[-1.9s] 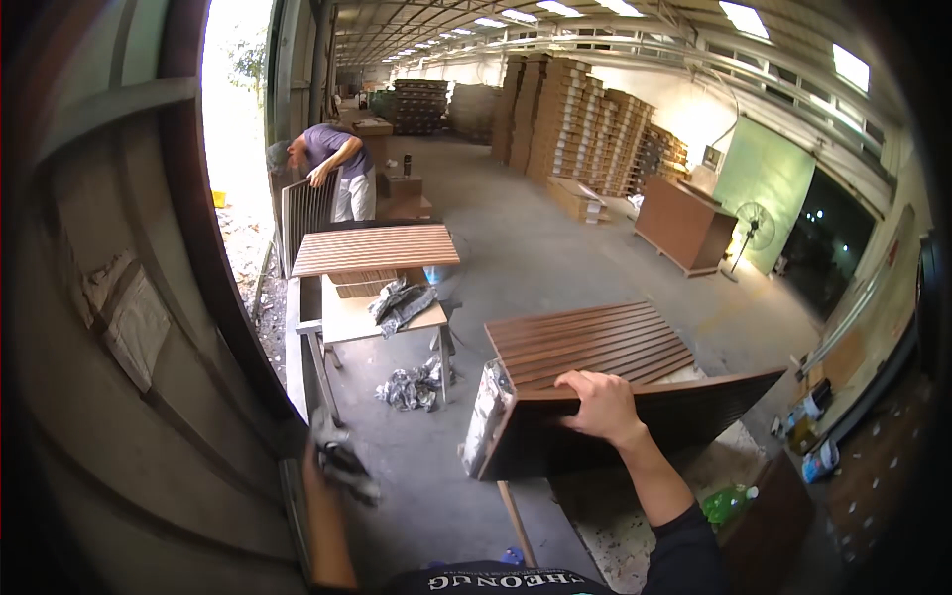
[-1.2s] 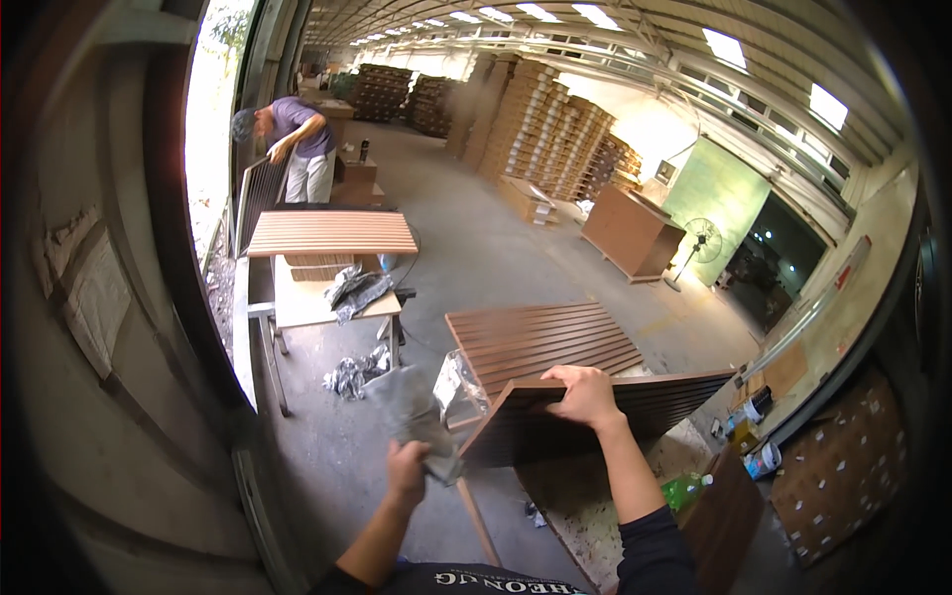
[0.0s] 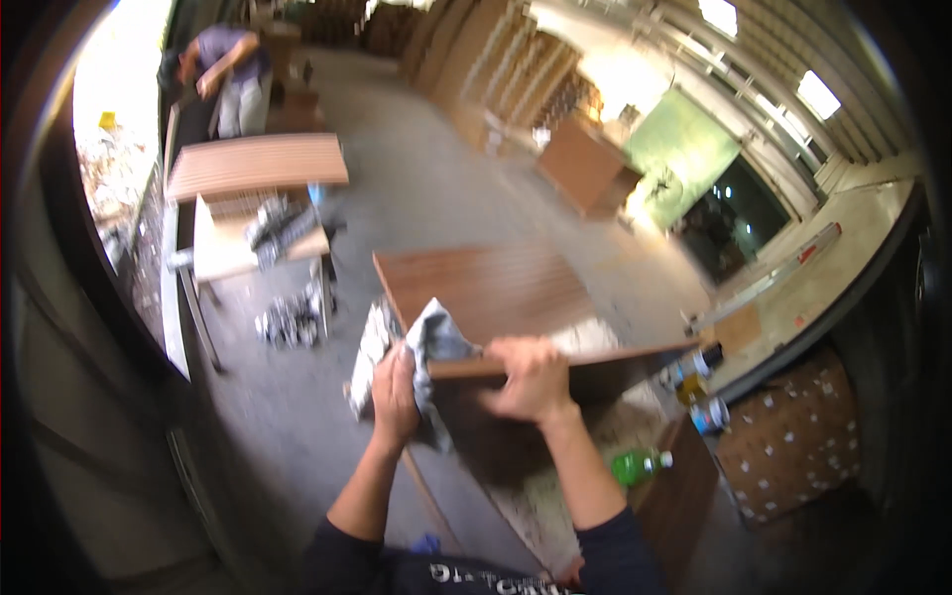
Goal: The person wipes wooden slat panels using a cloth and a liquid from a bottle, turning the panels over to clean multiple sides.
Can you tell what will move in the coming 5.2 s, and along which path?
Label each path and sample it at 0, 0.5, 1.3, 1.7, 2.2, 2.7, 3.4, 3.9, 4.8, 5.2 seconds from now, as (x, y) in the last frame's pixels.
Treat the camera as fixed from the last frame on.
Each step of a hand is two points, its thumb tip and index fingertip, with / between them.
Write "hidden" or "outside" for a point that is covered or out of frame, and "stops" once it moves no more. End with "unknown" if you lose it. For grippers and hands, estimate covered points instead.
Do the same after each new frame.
brown slatted wooden panel: (558, 409) (591, 357) (528, 408) (586, 391) (576, 374) (572, 399) (688, 537) (675, 580) (681, 535) (658, 532)
gray wiping cloth: (434, 350) (503, 334) (376, 396) (368, 411) (358, 462) (346, 536) (385, 568) outside (519, 572) outside
left hand: (404, 356)/(417, 354) (460, 338)/(467, 333) (394, 413)/(368, 344) (394, 387)/(384, 361) (396, 381)/(399, 362) (361, 515)/(340, 484) (417, 561)/(412, 531) outside/(510, 584) (563, 591)/(555, 561) (557, 586)/(560, 549)
right hand: (476, 391)/(494, 359) (506, 375)/(519, 353) (485, 383)/(516, 355) (516, 385)/(559, 352) (525, 438)/(499, 431) (569, 417)/(538, 391) outside/(727, 583) outside (704, 541)/(708, 544) (672, 548)/(675, 547)

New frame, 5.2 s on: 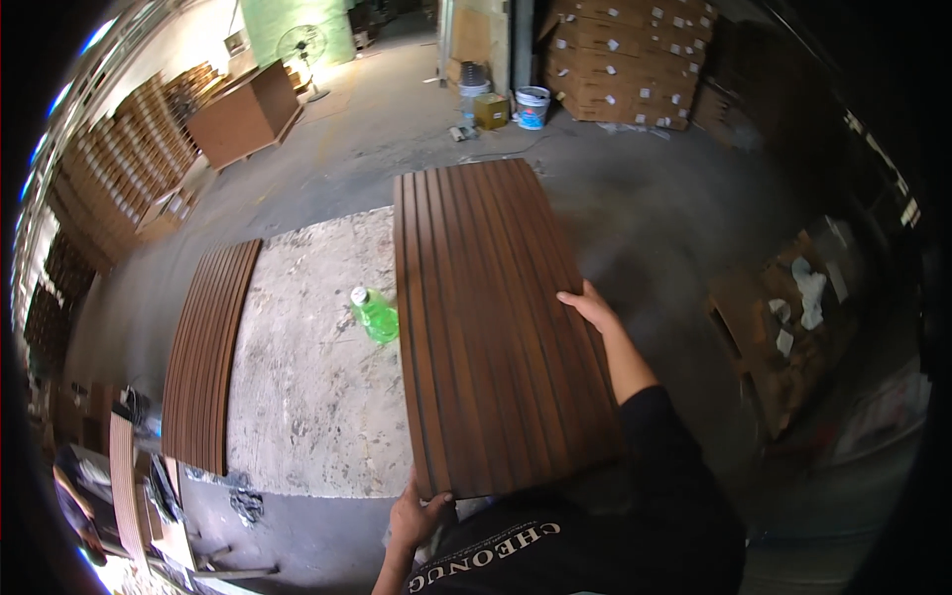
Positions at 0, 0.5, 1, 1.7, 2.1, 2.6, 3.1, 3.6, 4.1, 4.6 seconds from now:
brown slatted wooden panel: (205, 350) (205, 350) (205, 350) (205, 350) (205, 350) (205, 350) (205, 350) (220, 367) (242, 390) (261, 405)
gray wiping cloth: (439, 528) (436, 521) (436, 507) (377, 564) (347, 589) (260, 586) (206, 497) (189, 499) (210, 534) (207, 555)
left hand: (447, 498)/(411, 465) (429, 474)/(419, 461) (433, 468)/(437, 468) (408, 522)/(393, 514) (323, 566)/(324, 555) (240, 563)/(235, 549) (191, 467)/(196, 464) (179, 473)/(187, 472) (205, 506)/(211, 506) (189, 537)/(193, 525)
right hand: (555, 296)/(568, 279) (600, 380)/(597, 358) (609, 382)/(588, 379) (611, 339)/(618, 314) (324, 471)/(317, 462) (270, 504)/(271, 500) (260, 449)/(267, 440) (252, 357)/(278, 355) (312, 380)/(326, 383) (296, 411)/(310, 390)

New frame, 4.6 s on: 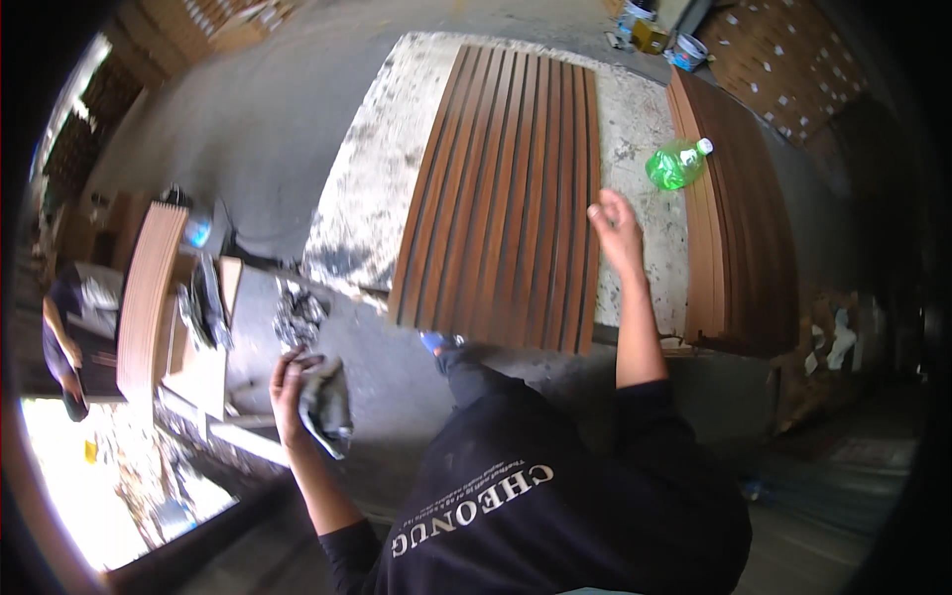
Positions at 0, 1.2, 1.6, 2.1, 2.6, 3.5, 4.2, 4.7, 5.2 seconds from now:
brown slatted wooden panel: (506, 193) (478, 197) stops
gray wiping cloth: (326, 402) (519, 285) (540, 309) (503, 333) (478, 375) (510, 234) (508, 223) (504, 173) (536, 137)
green plastic bottle: (677, 164) (677, 164) (675, 164) (677, 167) (674, 162) (665, 173) (658, 169) (653, 144) (622, 136)
left hand: (301, 372)/(309, 350) (541, 313)/(509, 270) (572, 332)/(541, 295) (486, 367)/(485, 366) (518, 379)/(478, 351) (565, 258)/(543, 221) (561, 233)/(548, 193) (504, 158)/(501, 160) (507, 129)/(514, 128)
right hand: (591, 213)/(603, 199) (692, 168)/(722, 154) (672, 174)/(687, 156) (673, 176)/(691, 152) (669, 180)/(688, 150) (659, 193)/(675, 158) (644, 187)/(664, 163) (647, 149)/(650, 136) (608, 148)/(618, 130)

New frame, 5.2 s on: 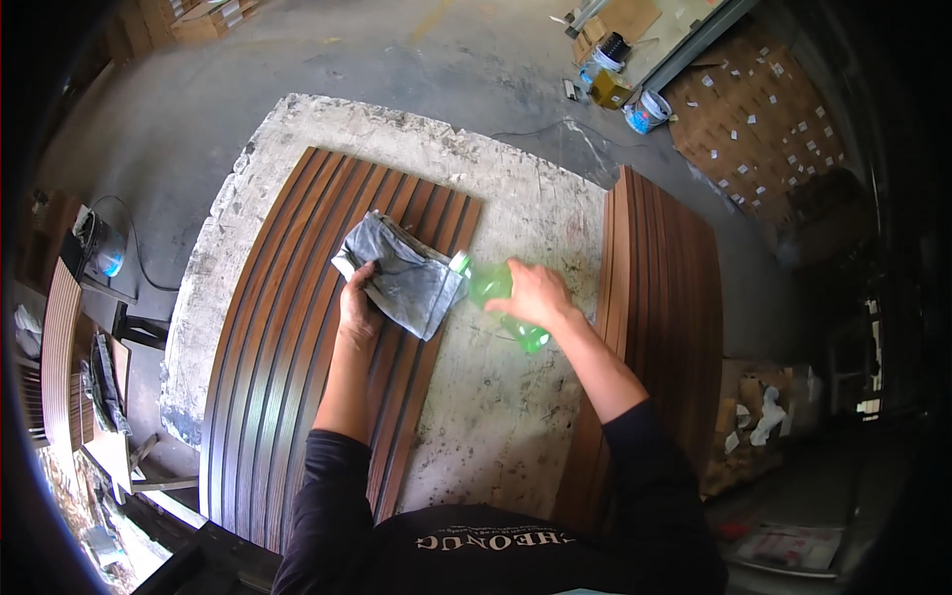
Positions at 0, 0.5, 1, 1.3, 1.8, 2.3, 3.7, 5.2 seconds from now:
gray wiping cloth: (402, 274) (406, 272) (410, 271) (391, 251) (325, 284) (328, 278) (380, 317) (402, 294)
green plastic bottle: (506, 300) (493, 296) (500, 286) (511, 281) (525, 261) (536, 268) (574, 233) (575, 229)
left hand: (364, 264)/(377, 257) (357, 236)/(390, 230) (356, 237)/(387, 231) (346, 208)/(372, 208) (361, 317)/(351, 277) (359, 306)/(349, 276) (420, 336)/(418, 311) (433, 307)/(433, 279)
right hand: (487, 308)/(511, 274) (484, 302)/(496, 275) (488, 290)/(492, 275) (499, 285)/(509, 269) (512, 265)/(517, 257) (516, 276)/(522, 263) (544, 243)/(573, 236) (466, 222)/(473, 199)

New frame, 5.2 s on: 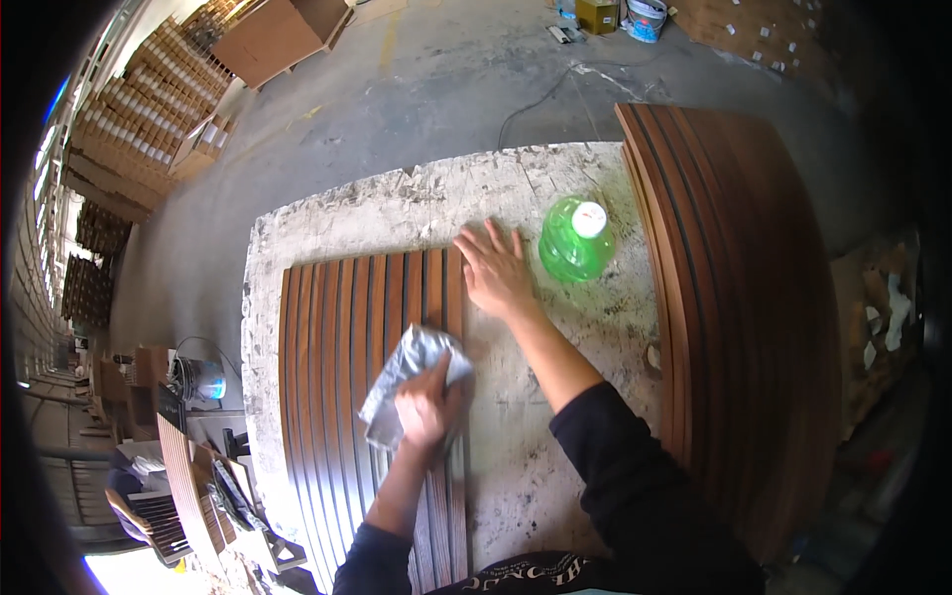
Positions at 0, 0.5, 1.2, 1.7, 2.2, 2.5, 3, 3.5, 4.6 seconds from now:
gray wiping cloth: (415, 382) (404, 372) (397, 283) (399, 320) (390, 319) (404, 382) (406, 379) (413, 383) (396, 363)
left hand: (456, 382)/(444, 352) (442, 367)/(436, 343) (437, 264)/(431, 245) (438, 308)/(430, 287) (425, 298)/(415, 280) (440, 372)/(428, 351) (450, 367)/(435, 342) (460, 370)/(439, 339) (431, 356)/(418, 332)
right hand: (463, 265)/(462, 234) (460, 256)/(454, 241) (460, 258)/(453, 245) (452, 260)/(450, 248) (444, 261)/(445, 248) (457, 261)/(459, 253) (474, 257)/(474, 245) (480, 248)/(480, 236) (454, 268)/(456, 259)

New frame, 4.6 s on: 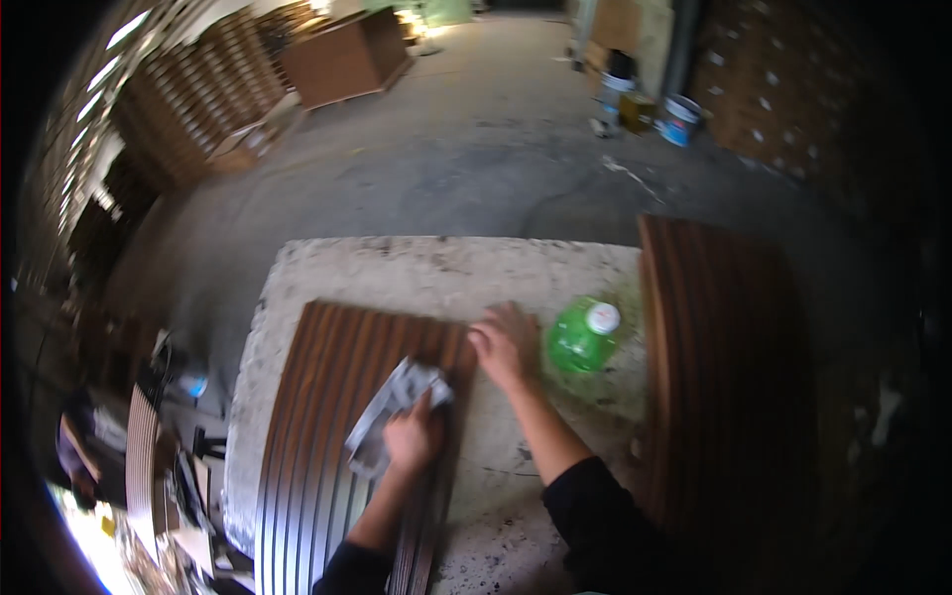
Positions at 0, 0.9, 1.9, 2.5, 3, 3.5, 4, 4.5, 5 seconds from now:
gray wiping cloth: (399, 412) (397, 337) (369, 563) (390, 476) (409, 398) (398, 348) (393, 348) (396, 383) (380, 474)
left hand: (433, 413)/(427, 388) (438, 322)/(432, 304) (396, 570)/(391, 550) (437, 478)/(429, 450) (458, 391)/(442, 359) (437, 342)/(423, 306) (434, 350)/(418, 308) (435, 386)/(420, 344) (416, 489)/(408, 444)
right hand: (474, 337)/(477, 329) (466, 330)/(468, 322) (473, 324)/(477, 317) (497, 320)/(498, 308) (493, 329)/(494, 323) (472, 331)/(475, 326) (469, 332)/(471, 326) (476, 333)/(480, 328) (489, 326)/(493, 329)

